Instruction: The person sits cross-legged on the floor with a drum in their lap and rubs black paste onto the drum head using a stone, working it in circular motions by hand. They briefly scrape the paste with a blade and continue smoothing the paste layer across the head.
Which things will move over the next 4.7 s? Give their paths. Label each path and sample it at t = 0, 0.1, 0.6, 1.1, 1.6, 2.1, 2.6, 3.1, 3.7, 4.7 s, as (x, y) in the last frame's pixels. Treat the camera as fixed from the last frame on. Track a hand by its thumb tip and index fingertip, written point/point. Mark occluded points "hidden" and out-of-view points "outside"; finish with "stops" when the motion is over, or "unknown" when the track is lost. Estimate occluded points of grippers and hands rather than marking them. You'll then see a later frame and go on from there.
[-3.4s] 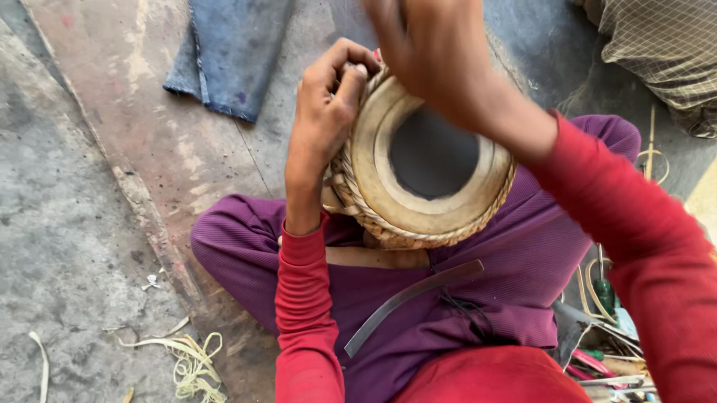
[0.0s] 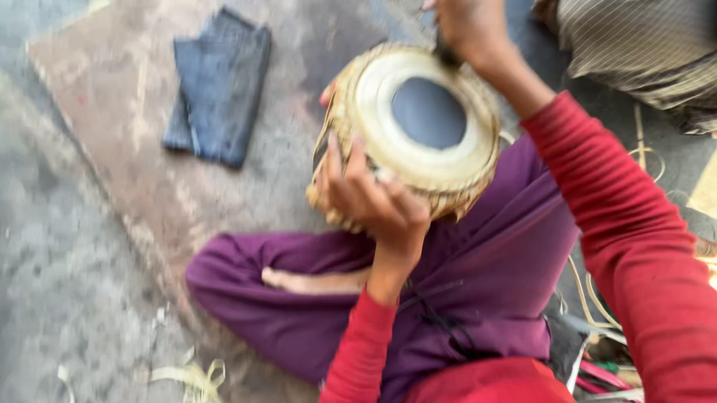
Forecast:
tabla drum with black centre: (412, 132) (404, 130) (412, 126) (404, 115) (412, 117) (424, 130) (409, 124) (413, 128) (414, 117) (424, 112)
black polishing stone: (447, 52) (447, 54) (445, 68) (443, 82) (429, 97) (416, 111) (404, 124) (430, 97) (466, 60) hidden
left hand: (391, 160)/(362, 124) (393, 153)/(372, 120) (398, 151)/(391, 118) (403, 139)/(394, 108) (410, 141)/(400, 114) (422, 144)/(415, 120) (390, 158)/(380, 140) (389, 151)/(388, 129) (400, 132)/(374, 102) (398, 132)/(393, 113)

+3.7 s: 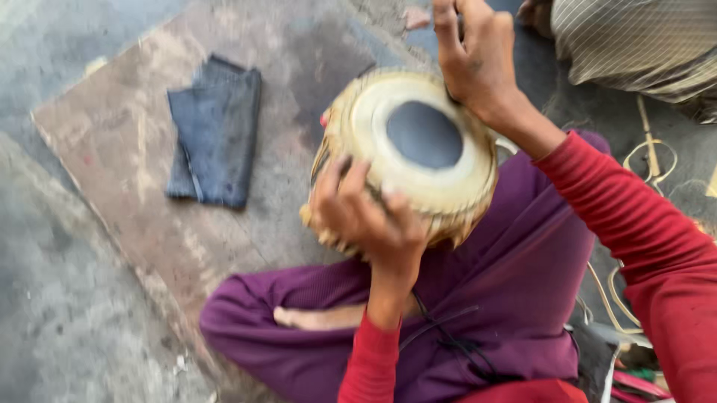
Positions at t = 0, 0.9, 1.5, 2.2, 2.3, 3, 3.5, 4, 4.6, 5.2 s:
tabla drum with black centre: (408, 154) (417, 147) (402, 161) (355, 201) (355, 204) (344, 192) (338, 187) (316, 177) (323, 187) (323, 183)
black polishing stone: (455, 87) hidden hidden (462, 180) (451, 185) (426, 150) (413, 137) hidden hidden hidden
left hand: (395, 170)/(366, 143) (393, 169)/(386, 150) (370, 204)/(360, 182) (291, 251)/(283, 225) (317, 258)/(288, 237) (376, 198)/(374, 212) (278, 87)/(282, 96) (356, 99)/(359, 109) (354, 111)/(359, 121) (348, 99)/(352, 108)
right hand: (420, 43)/(419, 50) (457, 52)/(462, 41) (440, 59)/(449, 65) (538, 145)/(478, 123) (509, 148)/(459, 128) (456, 151)/(419, 113) (432, 124)/(399, 116) (443, 123)/(399, 112) (458, 147)/(413, 137) (451, 141)/(413, 130)

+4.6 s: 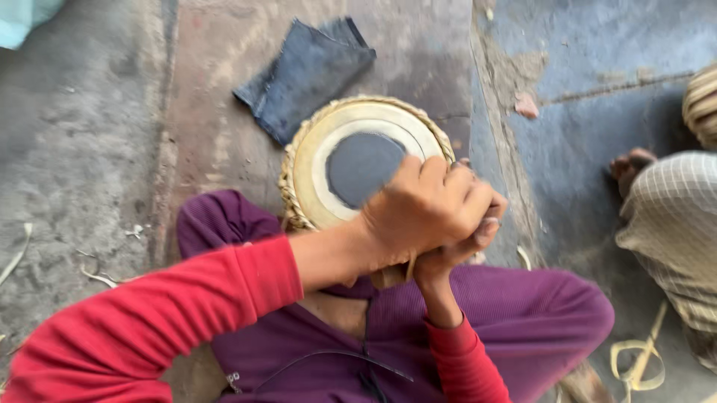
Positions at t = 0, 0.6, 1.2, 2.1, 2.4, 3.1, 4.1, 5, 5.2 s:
tabla drum with black centre: (364, 179) (365, 177) (372, 182) (373, 179) (372, 180) (373, 172) (363, 158) (367, 165) (372, 180)
black polishing stone: hidden hidden hidden hidden hidden hidden hidden (464, 159) (469, 173)
left hand: (433, 140)/(431, 150) (434, 128)/(433, 136) (421, 99)/(422, 107) (421, 89)/(424, 96) (407, 67)/(409, 69) (413, 67)/(414, 69) (402, 69)/(400, 65) (419, 100)/(421, 100) (377, 65)/(379, 70)
right hand: (495, 226)/(463, 193) (493, 218)/(466, 189) (494, 203)/(471, 177) (496, 194)/(473, 168) (494, 197)/(494, 164) (484, 173)/(469, 149) (489, 153)/(464, 137) (497, 155)/(465, 143) (499, 161)/(467, 144)

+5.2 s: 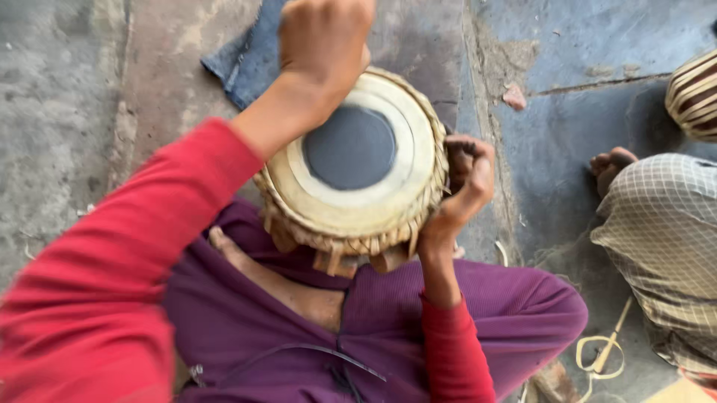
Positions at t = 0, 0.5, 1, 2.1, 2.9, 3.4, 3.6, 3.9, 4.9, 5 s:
tabla drum with black centre: (352, 168) (357, 164) (361, 152) (354, 162) (354, 163) (357, 166) (345, 153) (347, 150) (360, 162) (349, 151)
black polishing stone: (455, 166) (458, 159) (461, 152) (455, 159) (456, 161) (456, 166) (456, 163) (456, 157) (457, 138) (458, 139)
left hand: (361, 40)/(364, 46) (361, 79)/(354, 89) (363, 86)/(356, 80) unknown
right hand: (488, 154)/(455, 134) (494, 151)/(461, 137) (504, 146)/(465, 133) (492, 147)/(457, 138) (480, 156)/(451, 144) (482, 154)/(449, 142) (482, 147)/(451, 142) (484, 148)/(453, 135) (486, 122)/(451, 113) (491, 122)/(455, 117)

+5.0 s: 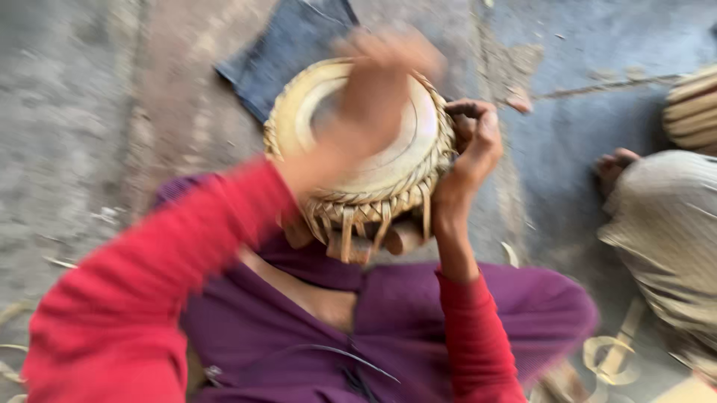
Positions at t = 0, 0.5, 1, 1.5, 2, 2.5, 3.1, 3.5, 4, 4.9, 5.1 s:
tabla drum with black centre: (361, 151) (367, 162) (366, 179) (389, 209) (388, 209) (390, 211) (404, 201) (427, 190) (409, 198) (412, 192) (419, 197)
black polishing stone: (468, 139) (470, 146) (468, 153) (485, 183) (457, 223) (442, 158) (457, 140) (467, 129) (478, 116) hidden hidden
left hand: (406, 66)/(408, 63) (403, 43)/(406, 43) (401, 81)/(402, 87) (416, 158)/(404, 157) (397, 136)/(390, 104) (319, 220)/(289, 191) (360, 196)/(346, 150) (380, 194)/(389, 163) (362, 202)/(377, 180) (369, 199)/(392, 184) (367, 201)/(391, 185)
right hand: (501, 121)/(465, 117) (490, 144)/(459, 130) (497, 143)/(465, 125) (497, 170)/(474, 162) (451, 191)/(489, 176) (420, 123)/(432, 101) (440, 129)/(445, 109) (423, 154)/(429, 126) (422, 150)/(439, 135) (462, 147)/(478, 124) (478, 146)/(490, 128)

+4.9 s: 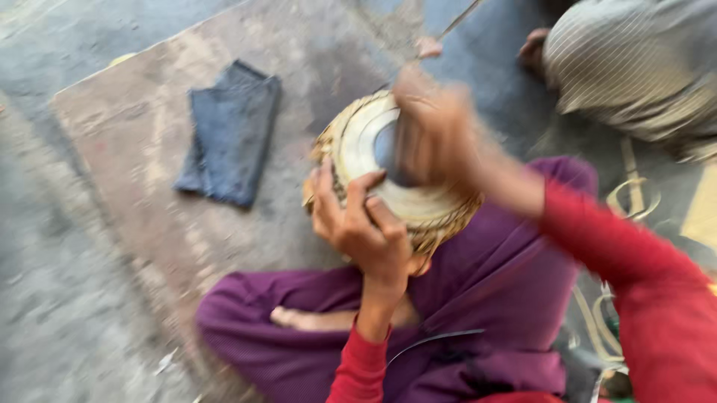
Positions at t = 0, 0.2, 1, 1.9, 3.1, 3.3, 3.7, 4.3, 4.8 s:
tabla drum with black centre: (394, 174) (403, 174) (403, 163) (404, 158) (396, 154) (391, 150) (393, 156) (401, 152) (407, 189)
black polishing stone: hidden hidden (442, 62) hidden (389, 126) (387, 109) (380, 110) (417, 98) (440, 91)
left hand: (366, 201)/(375, 178) (366, 204)/(375, 180) (365, 184)/(377, 168) (364, 175)/(371, 154) (360, 162)/(328, 134) (361, 163)/(332, 134) (369, 153)/(339, 132) (357, 174)/(317, 154) (406, 252)/(377, 225)
right hand: (408, 116)/(408, 90) (419, 106)/(419, 87) (428, 85)/(431, 71) (407, 73)/(412, 51) (375, 106)/(370, 94) (368, 108)/(366, 94) (348, 112)/(360, 89) (359, 60)/(358, 45) (454, 78)/(452, 84)

